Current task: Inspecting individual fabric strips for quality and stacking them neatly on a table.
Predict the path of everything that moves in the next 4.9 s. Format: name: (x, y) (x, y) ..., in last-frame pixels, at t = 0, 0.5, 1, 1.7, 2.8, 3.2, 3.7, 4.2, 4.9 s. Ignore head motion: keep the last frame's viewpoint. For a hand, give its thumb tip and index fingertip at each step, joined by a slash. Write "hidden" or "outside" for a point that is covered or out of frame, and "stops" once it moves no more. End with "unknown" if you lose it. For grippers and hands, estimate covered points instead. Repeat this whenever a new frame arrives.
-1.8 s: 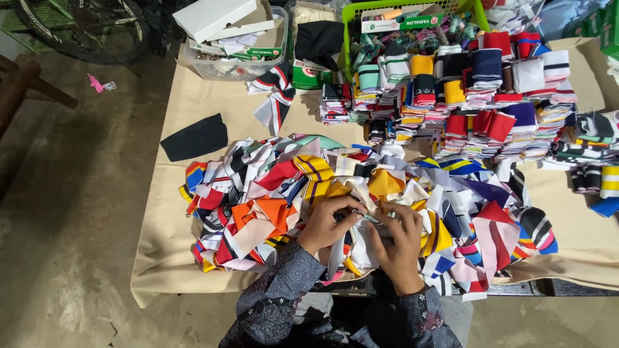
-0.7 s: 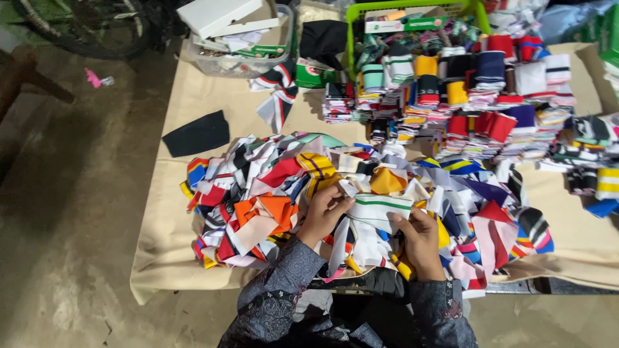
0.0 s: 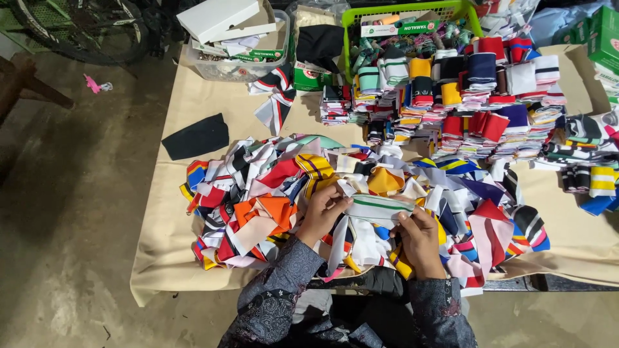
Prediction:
white fabric strip with green stripe: (379, 210) (379, 210) (374, 204) (362, 201) stops
left hand: (352, 199)/(348, 203) (351, 199)/(348, 203) (355, 200)/(351, 193) (364, 210)/(355, 200) (366, 211)/(360, 205) (363, 202)/(358, 203) stops
right hand: (399, 211)/(395, 204) (400, 211)/(397, 206) (392, 201)/(396, 193) (374, 205)/(372, 189) (370, 208)/(373, 197) (371, 207)/(375, 191) (368, 207)/(370, 199) stops

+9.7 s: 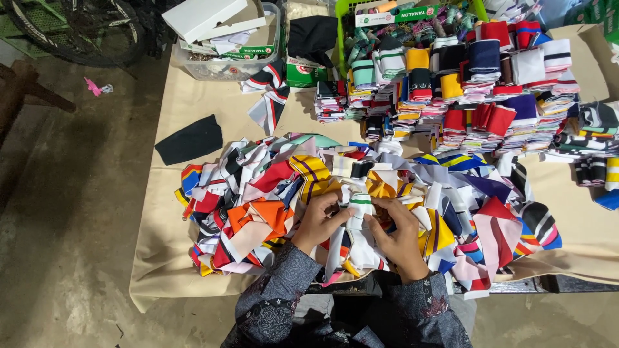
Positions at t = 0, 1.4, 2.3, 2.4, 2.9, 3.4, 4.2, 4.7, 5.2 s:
white fabric strip with green stripe: (359, 205) (359, 205) (367, 217) (364, 218) (362, 213) (398, 197) (355, 208) (358, 204) (369, 206)
left hand: (361, 206)/(353, 211) (359, 209)/(357, 207) (355, 212)/(362, 212) (353, 213)/(356, 212) (363, 212)/(357, 214) (361, 212)/(360, 207) (358, 202)/(351, 205) (366, 204)/(359, 200) (376, 212)/(369, 196)
right hand: (367, 214)/(370, 200) (367, 213)/(370, 199) (367, 219)/(369, 211) (371, 219)/(370, 215) (370, 217)/(369, 207) (404, 195)/(403, 195) (361, 202)/(358, 203) (366, 206)/(356, 186) (386, 201)/(375, 189)

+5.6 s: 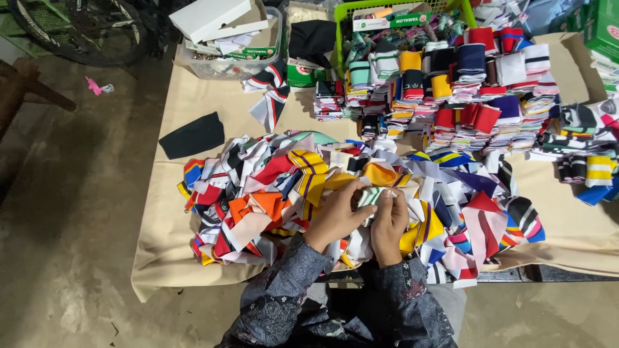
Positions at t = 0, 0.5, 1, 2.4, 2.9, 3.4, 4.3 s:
white fabric strip with green stripe: (370, 198) (363, 203) (371, 216) (323, 240) (316, 259) (311, 267) (317, 257)
left hand: (373, 204)/(366, 189) (363, 204)/(355, 194) (356, 214)/(349, 211) (224, 202)/(232, 204) (207, 213)/(215, 206) (195, 228)/(202, 230) (174, 223)/(180, 240)
right hand: (390, 191)/(377, 190) (377, 190)/(370, 201) (399, 199)/(389, 209) (408, 278)/(406, 290) (421, 316)/(415, 307) (436, 308)/(432, 318) (451, 281)/(449, 290)

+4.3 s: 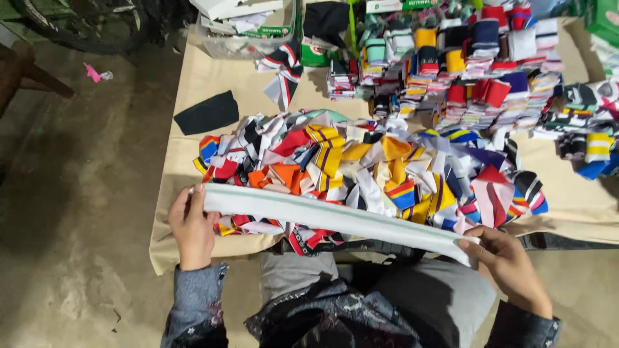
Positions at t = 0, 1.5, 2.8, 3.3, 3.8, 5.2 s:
white fabric strip with green stripe: (336, 218) (405, 202) (371, 194) (360, 176) (362, 176) (342, 175)
left hand: (198, 186)/(203, 202) (398, 200)/(389, 197) (348, 168)/(350, 170) (305, 149)/(304, 148) (312, 168)/(309, 169) (338, 173)/(333, 170)
right hand: (461, 241)/(459, 250) (414, 201)/(420, 200) (375, 219)/(370, 215) (405, 201)/(400, 201) (415, 176)/(414, 179) (345, 172)/(348, 166)

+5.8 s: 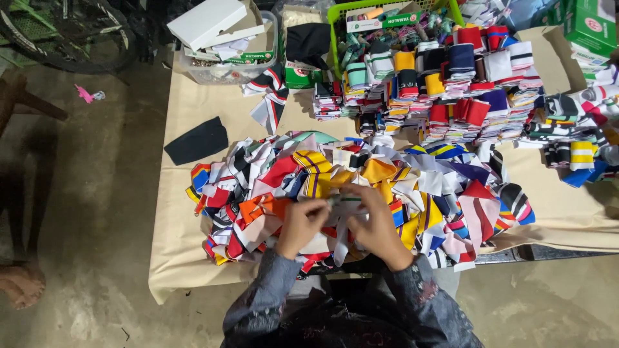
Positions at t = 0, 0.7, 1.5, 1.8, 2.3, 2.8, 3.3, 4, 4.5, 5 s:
white fabric strip with green stripe: (346, 205) (363, 239) (366, 261) (355, 257) (364, 237) (364, 238) (352, 242) (351, 190) (338, 155) (344, 162)
left hand: (329, 211)/(332, 205) (346, 235)/(349, 226) (355, 263)/(367, 249) (342, 250)/(347, 241) (334, 238)/(333, 232) (352, 243)/(358, 239) (348, 243)/(349, 246) (348, 195)/(344, 198) (339, 154)/(342, 152) (348, 157)/(342, 154)
right hand: (351, 219)/(342, 184) (369, 250)/(366, 240) (352, 269)/(341, 240) (353, 269)/(347, 275) (385, 234)/(379, 233) (371, 227)/(371, 222) (366, 239)/(360, 223) (356, 200)/(356, 192) (337, 169)/(341, 160) outside

